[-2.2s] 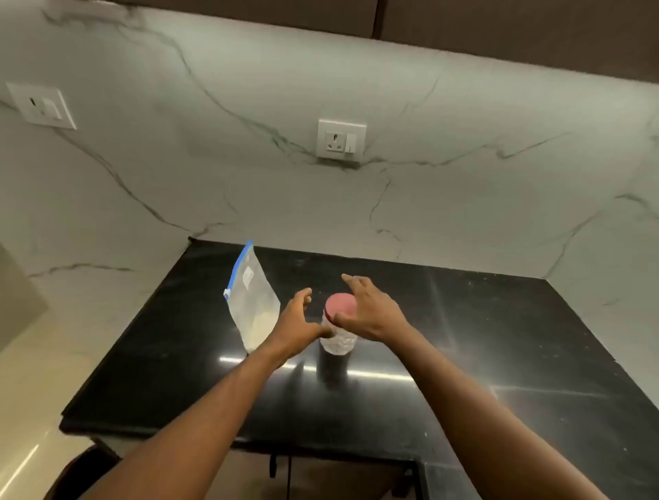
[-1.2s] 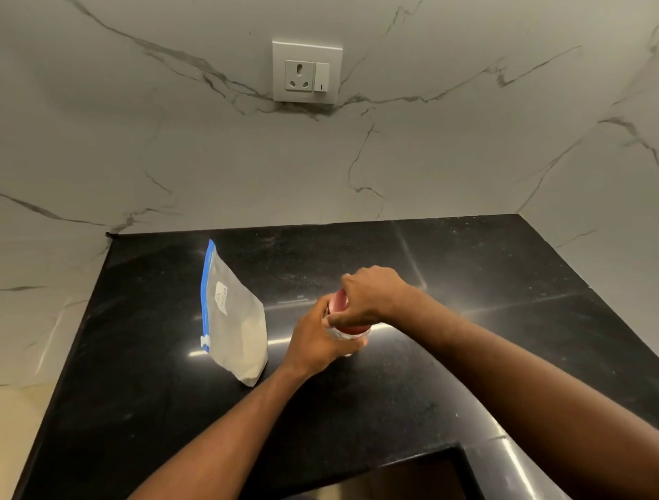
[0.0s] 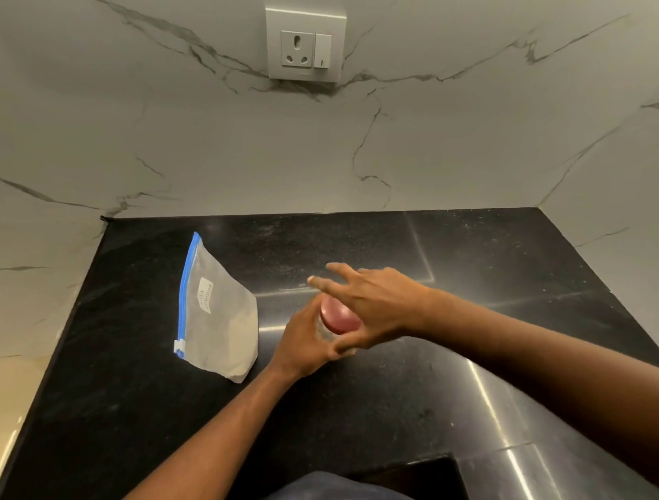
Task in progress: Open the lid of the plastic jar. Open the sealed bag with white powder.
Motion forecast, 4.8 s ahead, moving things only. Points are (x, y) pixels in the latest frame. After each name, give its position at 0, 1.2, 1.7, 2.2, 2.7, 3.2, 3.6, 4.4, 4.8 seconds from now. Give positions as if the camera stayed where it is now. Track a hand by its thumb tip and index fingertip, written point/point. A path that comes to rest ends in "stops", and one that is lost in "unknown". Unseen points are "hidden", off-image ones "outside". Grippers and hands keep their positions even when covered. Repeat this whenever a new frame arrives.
red jar lid: (342, 312) (380, 313) stops
clear plastic bag with blue zipper: (216, 312) (216, 312) (216, 312) (219, 323) (212, 323) (215, 320) (226, 317) (229, 322) (227, 329)
left hand: (361, 345)/(342, 296) (356, 341)/(291, 291) (236, 363)/(221, 360) (167, 356)/(155, 344) (135, 358)/(124, 346) (152, 344)/(125, 314) (193, 303)/(178, 277) (188, 296)/(192, 291) (201, 311)/(213, 308)
right hand: (330, 342)/(313, 274) (367, 333)/(398, 291) (304, 278)/(307, 231) (153, 341)/(143, 330) (179, 288)/(175, 284) (227, 256)/(225, 255) (235, 259)/(232, 261) (231, 265)/(227, 264) (214, 311)/(208, 320)

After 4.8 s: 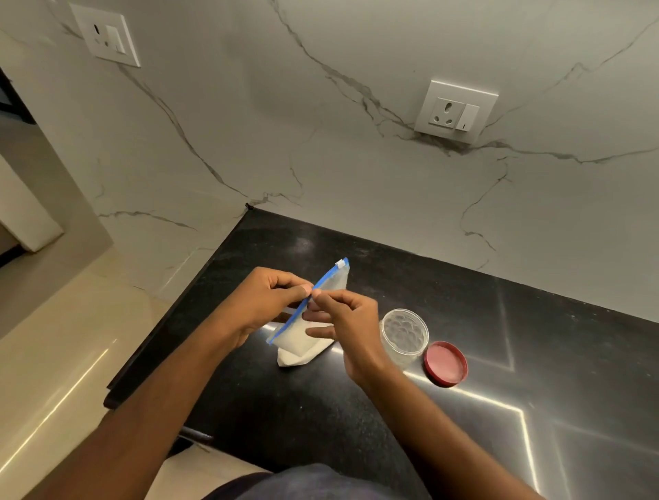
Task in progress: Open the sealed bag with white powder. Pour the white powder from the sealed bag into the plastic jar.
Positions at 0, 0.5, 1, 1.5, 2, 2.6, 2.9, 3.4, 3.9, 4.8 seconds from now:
clear plastic bag with blue zipper: (310, 318) (307, 316) (307, 314) (308, 315) (307, 311) (325, 294) (366, 246) (435, 282) (465, 289) (490, 320)
left hand: (306, 289)/(315, 289) (312, 292)/(322, 287) (307, 293)/(315, 286) (309, 291)/(313, 280) (308, 261)/(305, 261) (341, 241)/(339, 257) (401, 181)/(396, 208) (475, 219)/(470, 248) (521, 225)/(508, 255) (429, 280)/(438, 288)
right hand: (316, 291)/(309, 297) (320, 286)/(308, 292) (318, 287)/(306, 291) (316, 285)/(310, 294) (331, 284)/(329, 292) (384, 280)/(377, 284) (436, 279)/(428, 281) (496, 315)/(482, 318) (538, 324)/(521, 319) (602, 321)/(594, 319)

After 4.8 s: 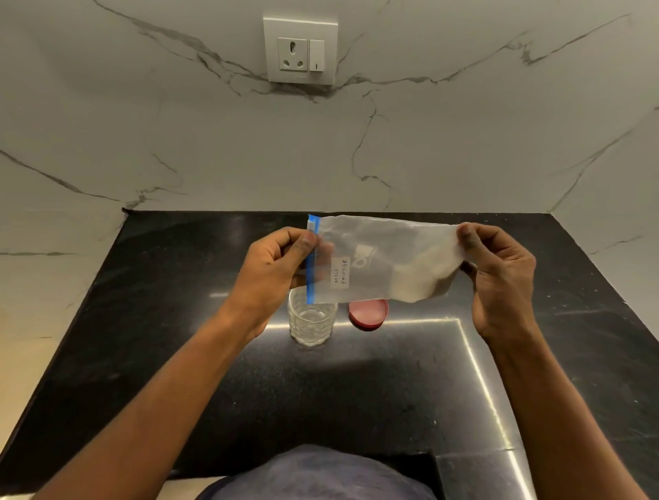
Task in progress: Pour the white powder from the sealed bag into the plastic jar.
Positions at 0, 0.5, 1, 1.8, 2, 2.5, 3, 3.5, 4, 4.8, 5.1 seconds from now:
clear plastic bag with blue zipper: (381, 259) (373, 261) (368, 258) (364, 262) (362, 262) (357, 264) (356, 262) (355, 263) (359, 259) stops
left hand: (308, 239)/(320, 244) (295, 243)/(309, 244) (289, 242)/(302, 242) (285, 248)/(299, 250) (285, 249)/(299, 250) (282, 249)/(298, 249) stops
right hand: (465, 231)/(459, 231) (452, 219)/(451, 226) (442, 213)/(441, 222) (427, 215)/(427, 222) (428, 216)/(430, 224) (416, 217)/(418, 224) (409, 212)/(415, 215) (405, 206)/(411, 209) (415, 203)/(420, 210) (407, 201)/(414, 207) (400, 200)/(409, 206)

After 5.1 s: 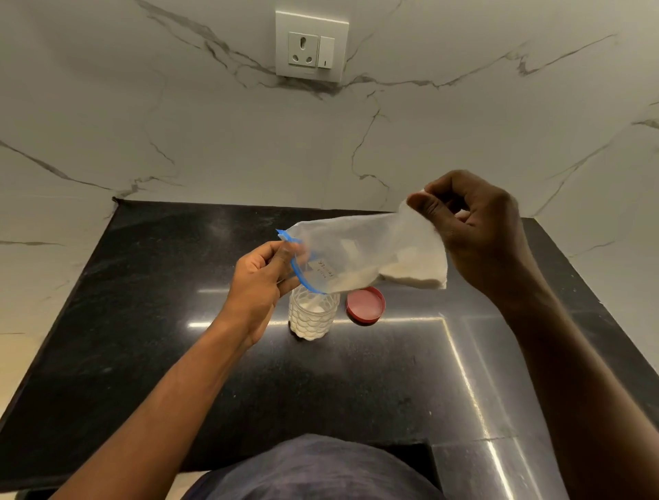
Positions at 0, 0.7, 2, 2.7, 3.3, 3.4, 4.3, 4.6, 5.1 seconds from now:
left hand: (290, 244)/(302, 243) (289, 248)/(301, 247) (298, 216)/(269, 203) (298, 270)/(303, 260) (302, 263)/(305, 253) stops
right hand: (415, 195)/(422, 202) (413, 197)/(424, 205) (413, 254)/(411, 259) (410, 244)/(408, 249) (410, 233)/(410, 235) (410, 231)/(409, 234) (411, 230)/(410, 231) (404, 234)/(404, 234) (403, 232)/(403, 232)

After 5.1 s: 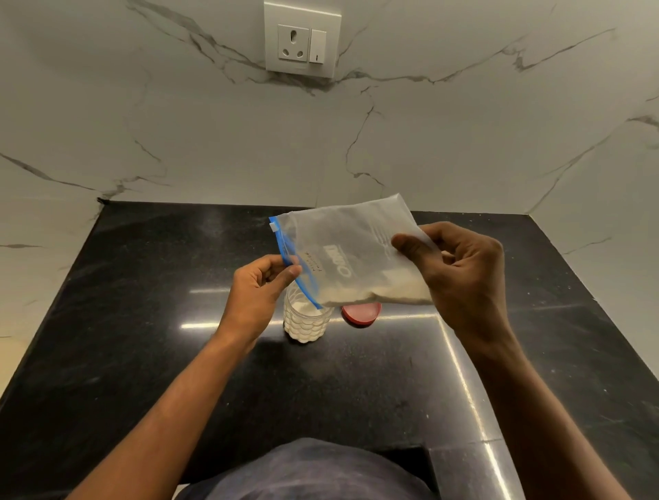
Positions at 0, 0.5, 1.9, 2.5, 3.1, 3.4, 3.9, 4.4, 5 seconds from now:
left hand: (294, 269)/(297, 257) (295, 269)/(298, 258) (294, 272)/(295, 261) (293, 273)/(293, 263) (290, 274)/(291, 263) stops
right hand: (399, 237)/(399, 237) (403, 235)/(403, 235) (393, 222)/(393, 220) (386, 226)/(387, 221) (387, 228)/(386, 221) (370, 259)/(382, 223) (383, 269)/(381, 261) (390, 260)/(392, 262) (385, 268)/(390, 256)

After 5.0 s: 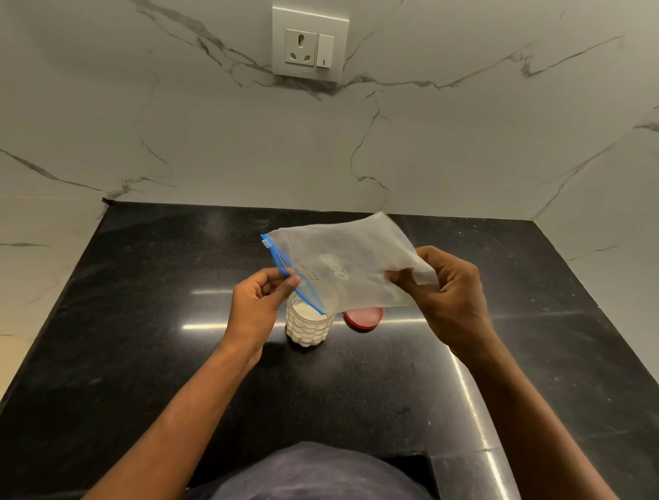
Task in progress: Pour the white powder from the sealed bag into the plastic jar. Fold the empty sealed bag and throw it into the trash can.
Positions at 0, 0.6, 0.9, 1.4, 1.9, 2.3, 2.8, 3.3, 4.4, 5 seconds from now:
clear plastic bag with blue zipper: (348, 264) (348, 259) (345, 260) (328, 266) (333, 251) (332, 258) (348, 250) (354, 269) (349, 258) (329, 285)
left hand: (294, 279)/(294, 270) (294, 282)/(295, 272) (295, 281)/(294, 271) (292, 282)/(291, 272) (292, 280)/(291, 270) (291, 280)/(287, 269) (296, 276)/(294, 265) (290, 279)/(289, 268) (282, 228)/(288, 224) (294, 221)/(297, 207)
right hand: (390, 273)/(396, 262) (390, 269)/(390, 263) (393, 264)/(392, 252) (371, 262)/(369, 252) (376, 255)/(377, 249) (379, 256)/(383, 249) (396, 215)/(395, 212) (395, 234)/(398, 227) (418, 259)/(415, 263) (334, 199)/(333, 211)

